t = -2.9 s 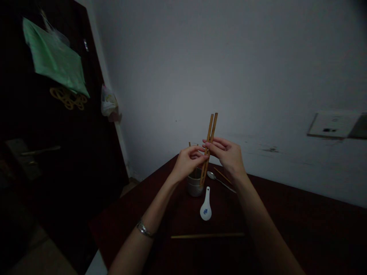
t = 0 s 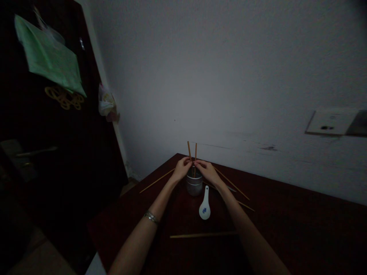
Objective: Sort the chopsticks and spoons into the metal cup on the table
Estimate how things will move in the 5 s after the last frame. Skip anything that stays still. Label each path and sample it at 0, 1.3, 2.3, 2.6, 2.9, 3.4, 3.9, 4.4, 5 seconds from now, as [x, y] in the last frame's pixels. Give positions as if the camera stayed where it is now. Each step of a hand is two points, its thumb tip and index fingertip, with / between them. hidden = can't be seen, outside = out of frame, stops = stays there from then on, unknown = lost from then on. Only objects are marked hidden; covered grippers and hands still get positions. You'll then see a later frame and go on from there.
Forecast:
wooden chopstick: [190, 160] [173, 143] [168, 204] [180, 204] [182, 203] [183, 199] stops
wooden chopstick: [196, 161] [210, 143] [227, 144] [228, 146] [229, 146] [229, 150] [234, 137] [206, 146] [196, 165]
left hand: [192, 162]/[193, 158] [175, 141]/[175, 141] [173, 197]/[172, 198] [181, 196]/[181, 188] [182, 195]/[181, 186] [180, 164]/[180, 166] [218, 150]/[219, 150] [198, 153]/[197, 154] [189, 168]/[189, 168]
right hand: [195, 164]/[192, 163] [214, 143]/[210, 139] [225, 143]/[224, 138] [226, 143]/[224, 138] [226, 144]/[224, 139] [226, 148]/[227, 144] [227, 140]/[229, 136] [238, 138]/[236, 135] [246, 140]/[242, 137]

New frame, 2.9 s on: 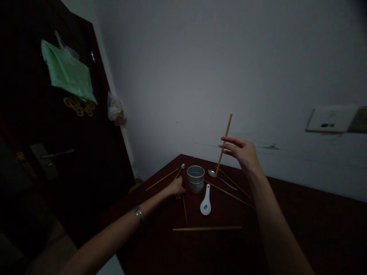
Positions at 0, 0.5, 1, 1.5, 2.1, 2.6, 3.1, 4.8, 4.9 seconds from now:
wooden chopstick: [224, 145] [226, 149] [230, 137] [206, 147] [198, 165] [197, 166] stops
left hand: [185, 193]/[185, 185] [183, 164]/[183, 166] [217, 149]/[218, 149] [199, 153]/[199, 154] [192, 167]/[192, 168] [190, 167]/[190, 167] [174, 172]/[173, 173] [204, 208]/[201, 197] [212, 210]/[208, 196]
right hand: [223, 143]/[222, 139] [225, 148]/[226, 143] [225, 140]/[227, 136] [235, 138]/[234, 135] [243, 140]/[239, 137] [237, 149]/[234, 147] [233, 177]/[230, 174] [236, 177]/[233, 175] unknown

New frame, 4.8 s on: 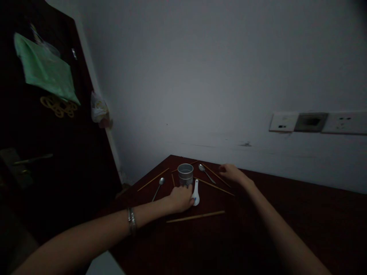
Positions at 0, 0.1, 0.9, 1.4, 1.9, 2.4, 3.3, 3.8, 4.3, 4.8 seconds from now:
wooden chopstick: [196, 217] [196, 217] [196, 217] [198, 218] [195, 224] [180, 225] stops
wooden chopstick: [214, 186] [214, 186] [214, 186] [214, 186] [211, 186] [204, 187] stops
left hand: [194, 200]/[192, 191] [201, 201]/[197, 190] [206, 209]/[211, 197] [215, 227]/[216, 223] [205, 240]/[212, 234] [191, 243]/[197, 235] [219, 252]/[224, 242] [245, 212]/[244, 204] [215, 177]/[213, 176] [214, 177]/[211, 176]

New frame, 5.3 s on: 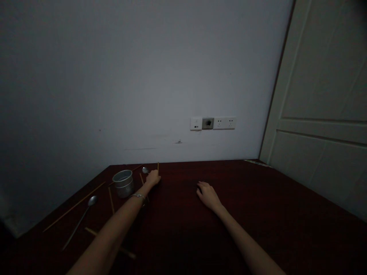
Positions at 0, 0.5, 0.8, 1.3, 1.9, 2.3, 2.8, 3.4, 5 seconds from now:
left hand: [159, 177]/[157, 176] [160, 174]/[158, 175] [171, 176]/[169, 176] [180, 187]/[178, 182] [179, 187]/[178, 182] [179, 187]/[178, 181] [179, 187]/[178, 181] [181, 191]/[183, 181] unknown
right hand: [198, 189]/[197, 185] [198, 189]/[197, 185] [198, 189]/[197, 185] [201, 189]/[200, 186] [202, 191]/[200, 186] [202, 191]/[202, 185] [206, 190]/[209, 186] [205, 191]/[209, 186] [131, 261]/[130, 249]

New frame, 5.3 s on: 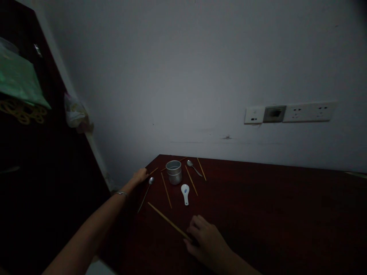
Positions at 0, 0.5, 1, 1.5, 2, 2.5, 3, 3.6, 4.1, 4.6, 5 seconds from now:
wooden chopstick: [170, 222] [170, 223] [173, 218] [248, 205] [257, 190] [254, 194] [259, 199] [259, 204] [259, 208] [253, 207] [251, 219]
wooden chopstick: [143, 179] [144, 179] [143, 158] [198, 145] [255, 185] [255, 192] [259, 198] [259, 202] [258, 206] [253, 206] [250, 218]
left hand: [149, 175]/[147, 176] [151, 174]/[149, 176] [146, 155]/[146, 157] [198, 134]/[197, 136] [253, 168]/[251, 169] [254, 175]/[253, 176] [256, 178]/[255, 179] [259, 183]/[254, 183] [259, 185]/[255, 185] [259, 190]/[257, 195] [254, 196]/[245, 201]
right hand: [189, 241]/[188, 237] [190, 238]/[189, 238] [193, 223]/[191, 225] [237, 161]/[232, 163] [261, 149]/[254, 152] [252, 155]/[248, 157] [248, 157]/[245, 161] [248, 161]/[246, 156] [247, 163]/[246, 160] [247, 165]/[247, 163] [241, 177]/[243, 176]

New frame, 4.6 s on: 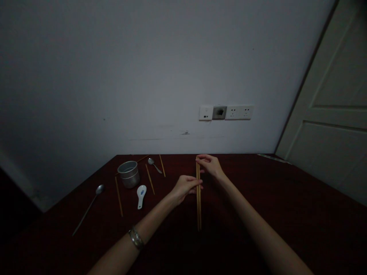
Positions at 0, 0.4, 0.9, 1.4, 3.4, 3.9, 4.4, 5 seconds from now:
wooden chopstick: [200, 196] [199, 206] [199, 213] [200, 215] [199, 193] stops
wooden chopstick: [198, 196] [197, 206] [197, 213] [197, 215] [196, 194] stops
wooden chopstick: [150, 180] [150, 180] [150, 180] [150, 180] [150, 180] [150, 181] [155, 172] [168, 160]
wooden chopstick: [119, 196] [119, 196] [119, 196] [119, 196] [119, 196] [118, 199] [110, 186] [152, 171]
left hand: [203, 180]/[202, 185] [201, 186]/[194, 192] [198, 196]/[194, 196] [197, 198]/[193, 197] [117, 182]/[112, 184] [119, 181]/[115, 184] [110, 159]/[105, 165] [155, 136]/[153, 144]
right hand: [196, 160]/[197, 158] [193, 170]/[195, 169] [191, 178]/[192, 177] [193, 180]/[192, 180] [148, 178]/[150, 178] [149, 178]/[150, 177] [153, 171]/[154, 170] [169, 156]/[168, 156]

